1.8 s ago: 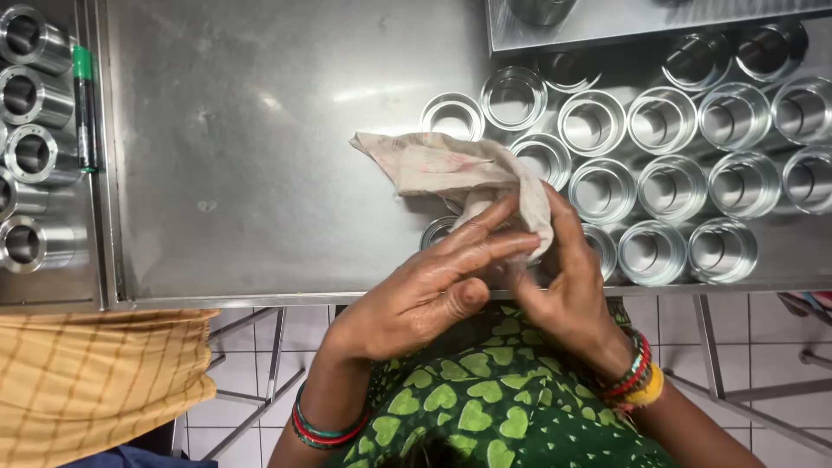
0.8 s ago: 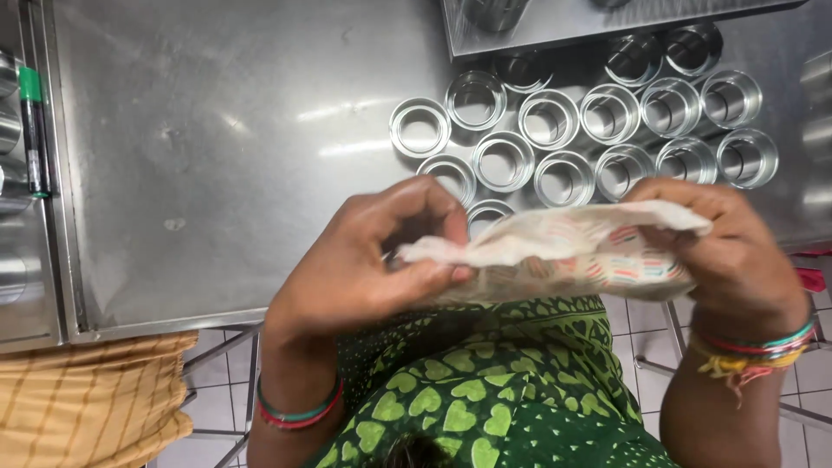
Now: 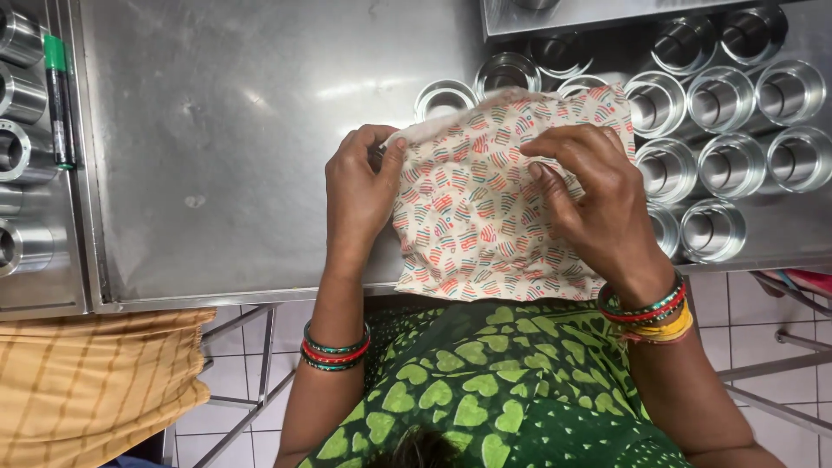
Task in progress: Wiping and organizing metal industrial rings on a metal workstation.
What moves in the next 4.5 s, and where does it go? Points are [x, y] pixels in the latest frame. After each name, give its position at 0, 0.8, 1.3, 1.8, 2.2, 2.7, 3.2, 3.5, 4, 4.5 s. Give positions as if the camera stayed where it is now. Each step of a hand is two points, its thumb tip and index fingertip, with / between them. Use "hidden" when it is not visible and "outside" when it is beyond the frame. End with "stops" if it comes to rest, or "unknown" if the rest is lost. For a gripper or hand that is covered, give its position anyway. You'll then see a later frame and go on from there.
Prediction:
patterned white cloth: [501, 202] [440, 243] [591, 218] [519, 211] [501, 257] [506, 256] [516, 257] [544, 196] [513, 208] [557, 177]
shiny metal ring: hidden hidden [447, 234] [429, 210] [481, 239] [488, 238] [494, 223] [485, 197] [456, 187] [395, 214]
left hand: [405, 139]/[393, 136] [386, 123]/[395, 128] [424, 256]/[455, 241] [447, 237]/[421, 217] [492, 292]/[486, 267] [500, 291]/[492, 265] [502, 276]/[488, 257] [446, 230]/[458, 180] [446, 204]/[440, 148] [383, 199]/[379, 177]
right hand: [535, 171]/[527, 151] [501, 327]/[477, 280] [585, 221]/[592, 179] [493, 235]/[501, 199] [472, 241]/[454, 211] [489, 242]/[468, 207] [490, 223]/[475, 195] [512, 222]/[519, 160] [469, 224]/[486, 172] [529, 175]/[536, 136]

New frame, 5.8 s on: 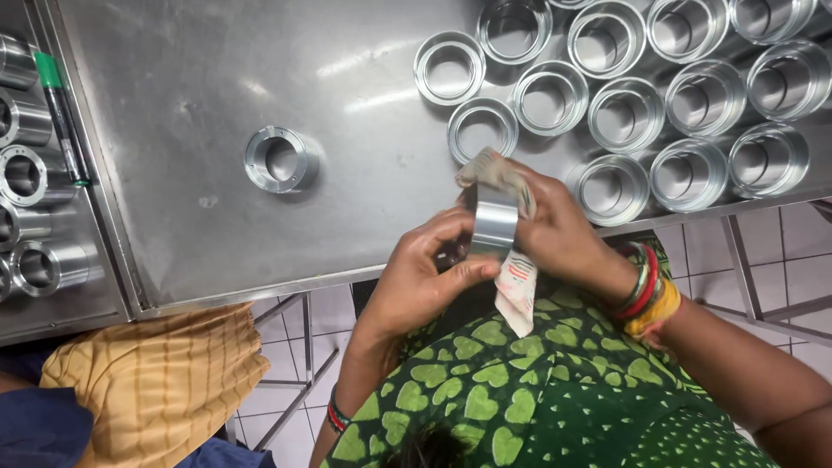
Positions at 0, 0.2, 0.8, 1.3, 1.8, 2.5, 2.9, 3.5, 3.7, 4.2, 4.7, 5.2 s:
patterned white cloth: [515, 241] [516, 194] [546, 179] [508, 207] [552, 176] [520, 221] [522, 196] [522, 190] [496, 198] [523, 177] [517, 194] [516, 229]
shiny metal ring: [494, 221] [497, 224] [464, 186] [420, 197] [321, 172] [325, 153] stops
shiny metal ring: [482, 131] [482, 131] [482, 131] [482, 131] [482, 131] [492, 213] [496, 213] [447, 177] [424, 186] [334, 227] [286, 209] [286, 209]
shiny metal ring: [450, 69] [450, 69] [450, 69] [450, 69] [450, 69] [450, 69] [450, 69] [450, 69] [450, 69] [450, 69] [427, 125] [484, 211]
left hand: [501, 267]/[498, 237] [508, 267]/[507, 240] [450, 220]/[442, 169] [397, 194]/[382, 161] [380, 165]/[394, 130] [489, 265]/[489, 239] [507, 265]/[502, 241] [445, 203]/[424, 126] [438, 202]/[408, 133] [329, 218]/[315, 195] [431, 167]/[434, 144] [486, 264]/[484, 239]
right hand: [488, 225]/[465, 193] [509, 223]/[498, 187] [499, 216]/[506, 144] [472, 234]/[471, 188] [516, 184]/[519, 142] [505, 216]/[478, 168] [523, 217]/[491, 167] [483, 221]/[483, 149] [466, 226]/[466, 174] [496, 190]/[493, 151] [493, 206]/[489, 168] [484, 206]/[468, 178]

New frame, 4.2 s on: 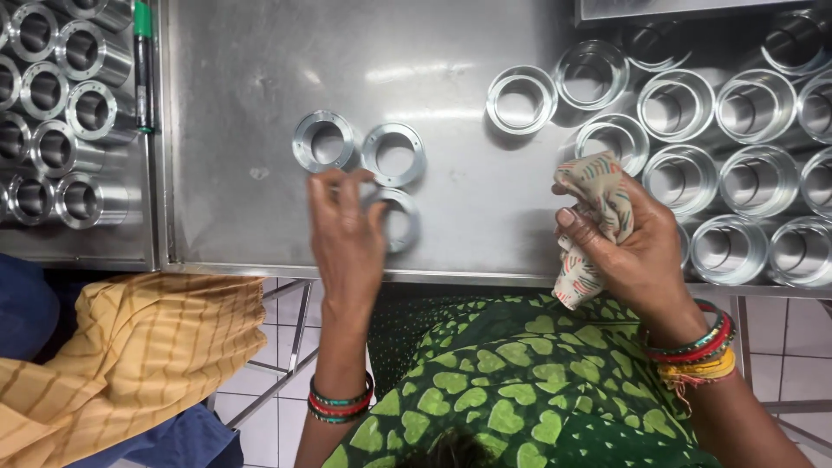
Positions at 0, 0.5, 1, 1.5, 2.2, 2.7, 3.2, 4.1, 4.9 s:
patterned white cloth: [593, 212] [583, 227] [572, 261] [567, 273] [568, 239] [700, 205] [810, 231] [597, 252] [611, 248]
shiny metal ring: [389, 218] [357, 195] stops
shiny metal ring: [521, 100] [491, 139] [546, 235] [553, 237] [494, 208] [411, 211] [422, 212] stops
shiny metal ring: [662, 248] [662, 248] [662, 248] [662, 248] [662, 248] [662, 248] [649, 260] [584, 250] [589, 253]
left hand: [383, 209]/[376, 183] [494, 182]/[502, 160] [539, 288]/[542, 263] [550, 295]/[550, 270] [480, 214]/[476, 161] [382, 216]/[420, 183] [582, 288]/[644, 276] [572, 300]/[570, 265] [596, 289]/[587, 272]
right hand: [563, 218]/[567, 179] [556, 233]/[560, 195] [546, 231]/[534, 201] [545, 244]/[526, 224] [529, 249]/[536, 198] [657, 196]/[682, 164] [765, 214]/[821, 175] [576, 259]/[556, 212] [607, 260]/[595, 209]

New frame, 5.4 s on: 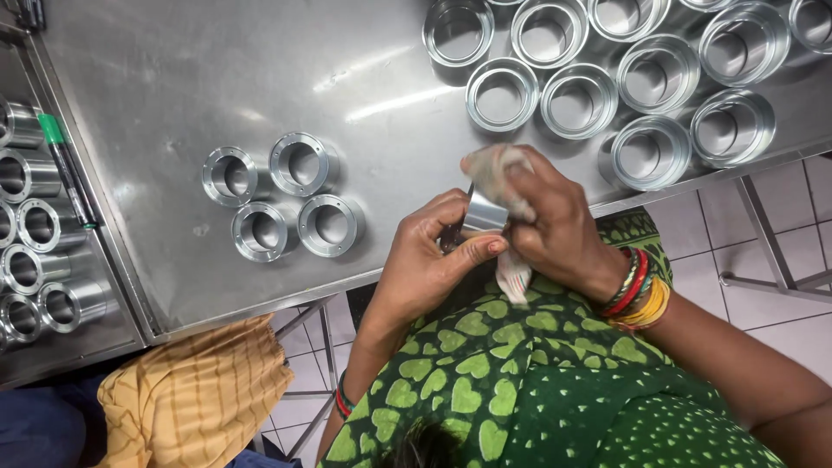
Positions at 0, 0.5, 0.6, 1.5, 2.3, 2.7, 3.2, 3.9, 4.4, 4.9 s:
patterned white cloth: [507, 195] [525, 192] [517, 195] [514, 190] [517, 193] [515, 198] [510, 198] [509, 196] outside outside
shiny metal ring: [485, 214] [478, 195] [475, 202] [485, 195] [487, 198] [481, 202] [471, 193] [486, 153] outside outside
left hand: [506, 249]/[497, 228] [489, 254]/[476, 215] [487, 264]/[477, 223] [484, 231]/[485, 208] [476, 235]/[487, 208] [505, 234]/[476, 200] [474, 222]/[460, 188] [488, 158]/[453, 137] [465, 211]/[467, 187] [454, 212]/[457, 190]
right hand: [511, 210]/[487, 173] [513, 195]/[494, 149] [506, 200]/[487, 153] [507, 205]/[479, 150] [512, 200]/[490, 150] [492, 203]/[492, 156] [488, 202]/[485, 159] [501, 209]/[510, 178] outside outside

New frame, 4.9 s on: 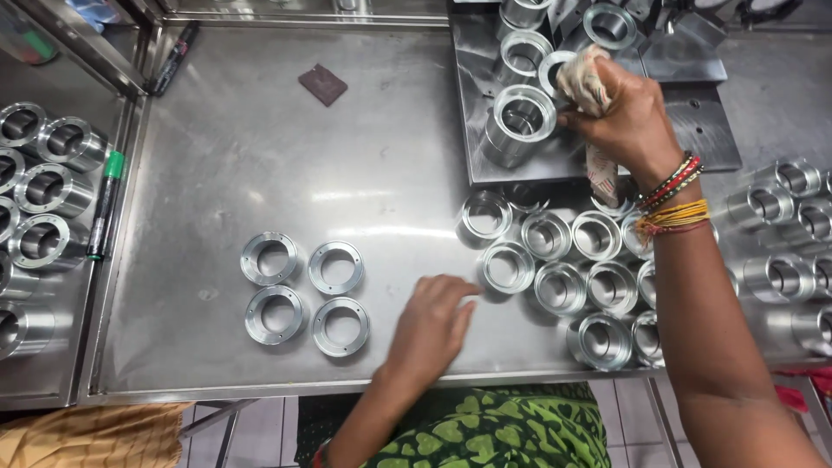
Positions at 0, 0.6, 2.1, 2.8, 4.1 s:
patterned white cloth: [589, 91] [569, 278] [526, 318] [521, 316] [530, 336]
shiny metal ring: [506, 268] [491, 287] [520, 299] [484, 278] [445, 219]
shiny metal ring: [485, 216] [485, 216] [485, 216] [485, 216] [532, 292]
left hand: [472, 306]/[477, 290] [496, 312]/[486, 288] [511, 352]/[505, 332] [450, 289]/[451, 251] [510, 346]/[509, 322]
right hand: [562, 116]/[572, 76] [550, 304]/[550, 285] [509, 312]/[498, 287] [495, 318]/[502, 284] [518, 317]/[503, 286]

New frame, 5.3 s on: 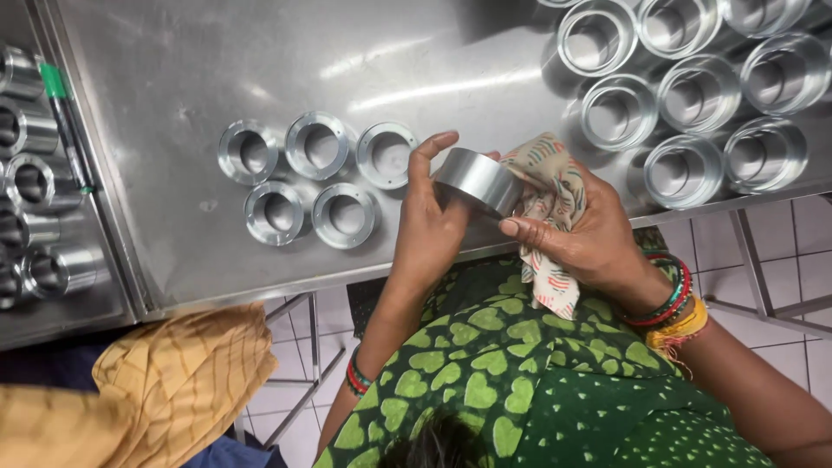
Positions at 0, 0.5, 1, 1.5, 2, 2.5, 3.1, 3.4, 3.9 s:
patterned white cloth: [550, 208] [593, 177] [617, 207] [517, 208] [534, 182] [565, 181] [568, 189] [598, 188] [681, 173]
shiny metal ring: [477, 183] [425, 219] [397, 179] stops
shiny metal ring: [619, 113] [619, 113] [626, 114] [496, 207] [516, 210] [520, 186] [484, 155] [452, 161] [432, 130]
left hand: [469, 195]/[453, 129] [404, 203]/[398, 172] [584, 184]/[621, 138] [521, 226]/[521, 199] [531, 250]/[530, 225] [512, 237]/[496, 194] [455, 151]/[451, 108] [428, 142]/[447, 120] [609, 243]/[644, 214]
right hand: [507, 224]/[510, 163] [563, 176]/[564, 140] [580, 216]/[594, 175] [511, 215]/[520, 186] [532, 206]/[516, 167] [549, 205]/[538, 152] [530, 198]/[537, 141] [564, 188]/[572, 141] [627, 178]/[663, 118]

